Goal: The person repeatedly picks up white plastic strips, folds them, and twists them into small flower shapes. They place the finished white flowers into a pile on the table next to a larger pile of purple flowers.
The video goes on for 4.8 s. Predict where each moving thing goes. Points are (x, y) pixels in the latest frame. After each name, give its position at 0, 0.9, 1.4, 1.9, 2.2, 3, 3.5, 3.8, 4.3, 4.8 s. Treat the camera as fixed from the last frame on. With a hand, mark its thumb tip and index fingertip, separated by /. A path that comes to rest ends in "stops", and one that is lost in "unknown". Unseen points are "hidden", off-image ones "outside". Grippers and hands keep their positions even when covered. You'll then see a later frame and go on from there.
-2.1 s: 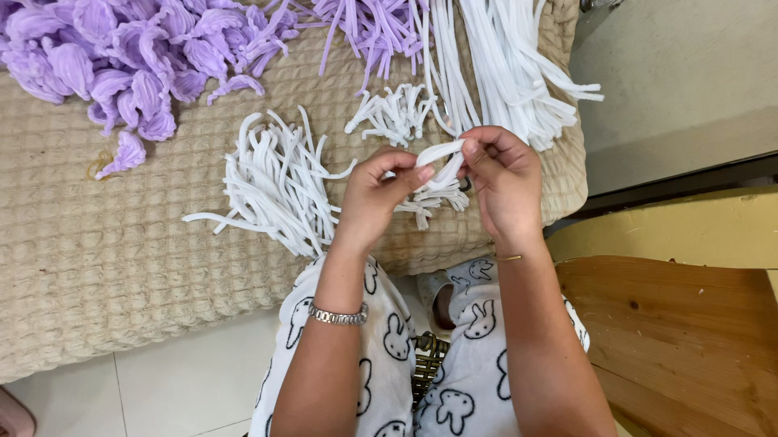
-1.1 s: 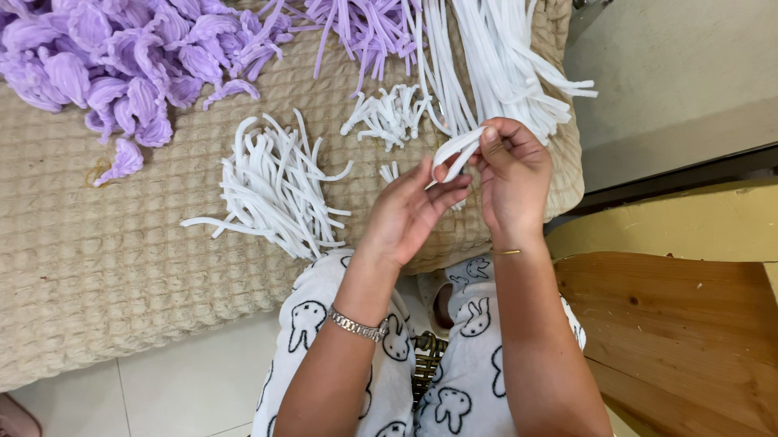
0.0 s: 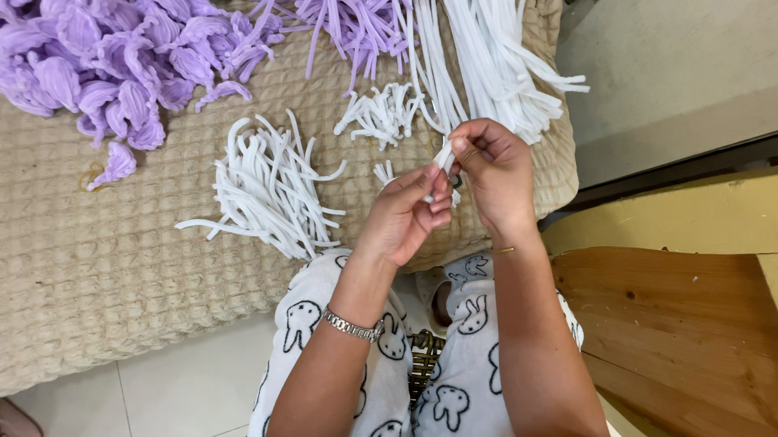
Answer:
folded white pipe cleaner bunch: (442, 163) (431, 173) (438, 163) (442, 168) (446, 161) (456, 156) (445, 147) (441, 147) (428, 139) (410, 134)
left hand: (433, 164)/(442, 188) (419, 154)/(450, 188) (424, 156)/(445, 191) (427, 167)/(447, 193) (428, 170)/(435, 198) (438, 176)/(448, 197) (419, 170)/(434, 189) (417, 162)/(429, 193) (407, 159)/(424, 187) (384, 153)/(403, 183)
right hand: (453, 137)/(454, 135) (441, 143)/(441, 140) (451, 139)/(449, 135) (455, 137)/(456, 133) (459, 136)/(458, 133) (471, 126)/(473, 123) (469, 127)/(470, 114) (453, 126)/(461, 110) (431, 140)/(445, 118) (430, 144)/(444, 144)

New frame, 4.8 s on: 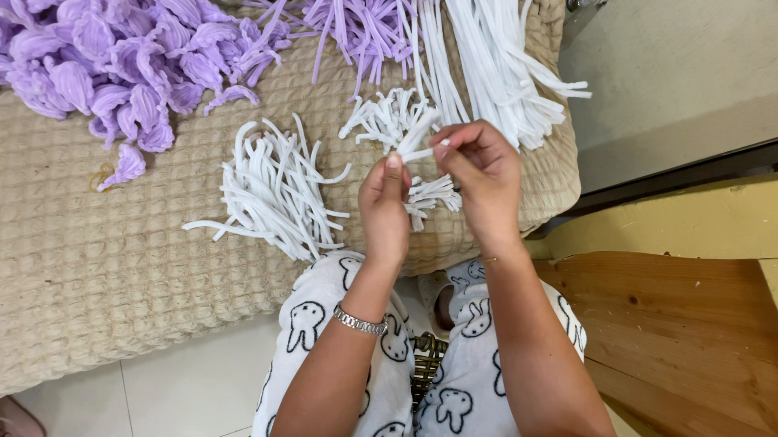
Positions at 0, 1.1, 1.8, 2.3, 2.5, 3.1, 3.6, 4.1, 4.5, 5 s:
folded white pipe cleaner bunch: (415, 138) (426, 176) (439, 193) (446, 207) (442, 203) (441, 204) (440, 196) (438, 192) (432, 189) (444, 188)
left hand: (389, 156)/(407, 186) (424, 172)/(428, 204) (424, 174)/(422, 205) (439, 185)/(418, 207) (436, 183)/(418, 210) (431, 184)/(414, 212) (429, 184)/(423, 194) (421, 180)/(412, 198) (420, 174)/(413, 184) (425, 176)/(417, 175)
right hand: (434, 148)/(449, 148) (431, 161)/(469, 171) (473, 154)/(468, 147) (442, 201)/(428, 197) (429, 204)/(425, 204) (446, 188)/(434, 210) (440, 183)/(422, 197) (429, 198)/(425, 197) (420, 188)/(414, 207) (435, 173)/(430, 169)

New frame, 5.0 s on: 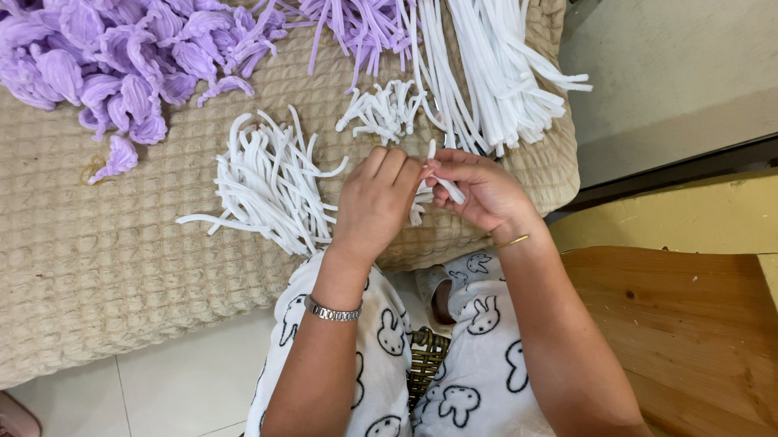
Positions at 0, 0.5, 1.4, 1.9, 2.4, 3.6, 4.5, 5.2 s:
folded white pipe cleaner bunch: (442, 181) (429, 166) (438, 204) (444, 212) (413, 188) (413, 164) (421, 215) (427, 164)
left hand: (424, 168)/(415, 167) (407, 160)/(413, 180) (428, 172)/(413, 197) (430, 175)/(413, 203) (404, 183)/(392, 205) (420, 170)/(406, 175) (409, 205)/(411, 206) (424, 173)/(421, 176)
right hand: (433, 166)/(428, 161) (418, 166)/(422, 160) (431, 193)/(424, 193) (429, 195)/(425, 207) (409, 204)/(419, 202) (424, 173)/(414, 168) (431, 208)/(423, 214) (434, 158)/(427, 160)

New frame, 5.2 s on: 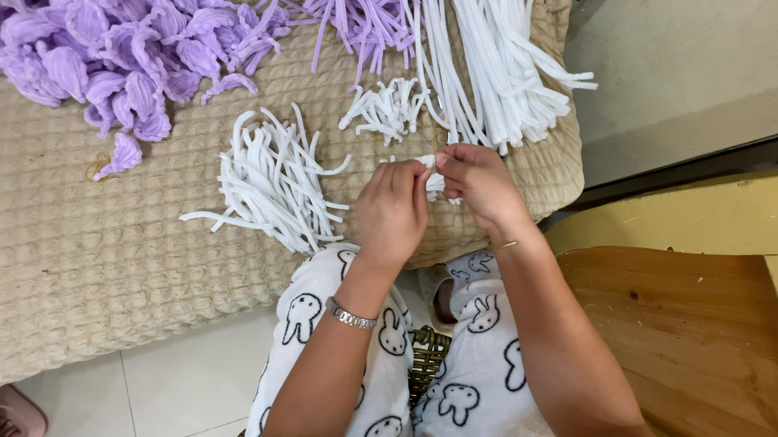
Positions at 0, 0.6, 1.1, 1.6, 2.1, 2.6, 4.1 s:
folded white pipe cleaner bunch: (429, 163) (428, 225) (431, 194) (434, 182) (436, 183) (414, 171) hidden
left hand: (426, 172)/(423, 175) (425, 225)/(422, 225) (426, 191)/(431, 208) (424, 207)/(422, 208) (429, 197)/(425, 202) (410, 188)/(397, 176) (320, 191)/(322, 190)
right hand: (437, 157)/(429, 159) (432, 221)/(432, 227) (429, 189)/(431, 191) (441, 194)/(441, 198) (444, 177)/(440, 179) (458, 159)/(460, 140) (387, 177)/(381, 167)

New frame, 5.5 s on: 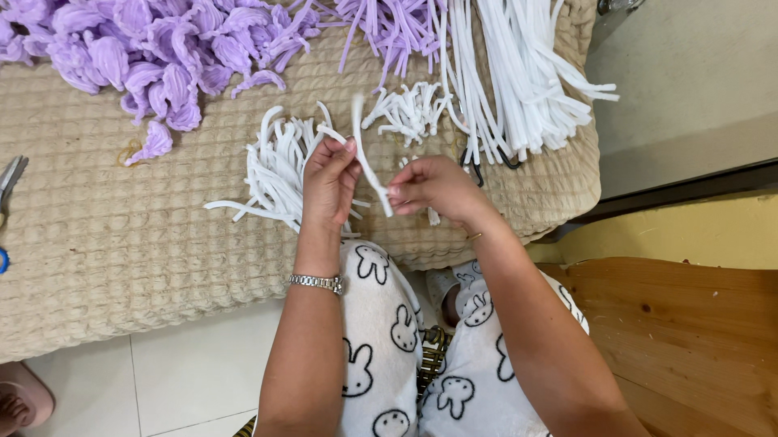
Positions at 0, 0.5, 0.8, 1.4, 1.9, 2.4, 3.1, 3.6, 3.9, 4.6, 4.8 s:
long white pipe cleaner bunch: (366, 164) (358, 156) (355, 158) (372, 199) (369, 207) (392, 166) (406, 182) (435, 144) (438, 146) (424, 180) (419, 184)
left hand: (352, 143)/(342, 150) (341, 142)/(331, 134) (323, 141)/(317, 132) (361, 176)/(351, 173) (341, 172)/(333, 171) (402, 161)/(396, 157) (412, 169)/(408, 165) (410, 182)/(414, 167) (414, 189)/(419, 173) (415, 162)/(423, 150) (415, 175)/(420, 173)
right hand: (391, 192)/(392, 184) (395, 179)/(395, 176) (390, 171)/(389, 169) (401, 215)/(396, 227) (394, 218)/(391, 223) (403, 150)/(401, 138) (403, 166)/(402, 152) (453, 123)/(456, 109) (454, 122)/(459, 97) (423, 146)/(419, 138) (419, 150)/(414, 140)

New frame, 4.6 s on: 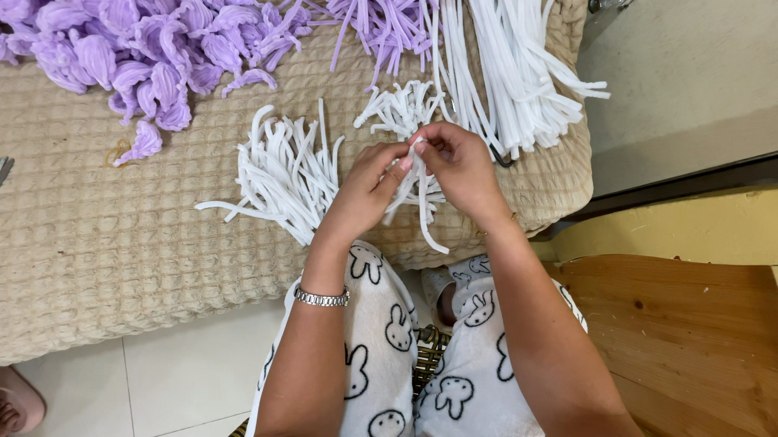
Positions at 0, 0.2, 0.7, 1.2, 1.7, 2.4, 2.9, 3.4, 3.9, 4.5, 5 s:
long white pipe cleaner bunch: (417, 178) (413, 183) (408, 185) (409, 189) (400, 186) (409, 186) (466, 172) (485, 165) (467, 136) (428, 164) (412, 146)
left hand: (408, 161)/(416, 149) (409, 174)/(413, 172) (402, 179)/(410, 176) (409, 167)/(419, 164) (411, 154)/(424, 178) (425, 168)/(428, 190) (451, 196)/(457, 215) (472, 196)/(455, 230) (469, 217)/(466, 201) (452, 170)/(450, 148) (420, 141)/(430, 144)
right hand: (416, 145)/(412, 136) (413, 149)/(408, 139) (411, 148)/(404, 137) (412, 145)/(404, 140) (412, 152)/(417, 140) (432, 134)/(432, 135) (514, 104)/(512, 108) (529, 104)/(531, 102) (531, 107)/(524, 105) (470, 127)/(463, 129) (464, 120)/(458, 121)

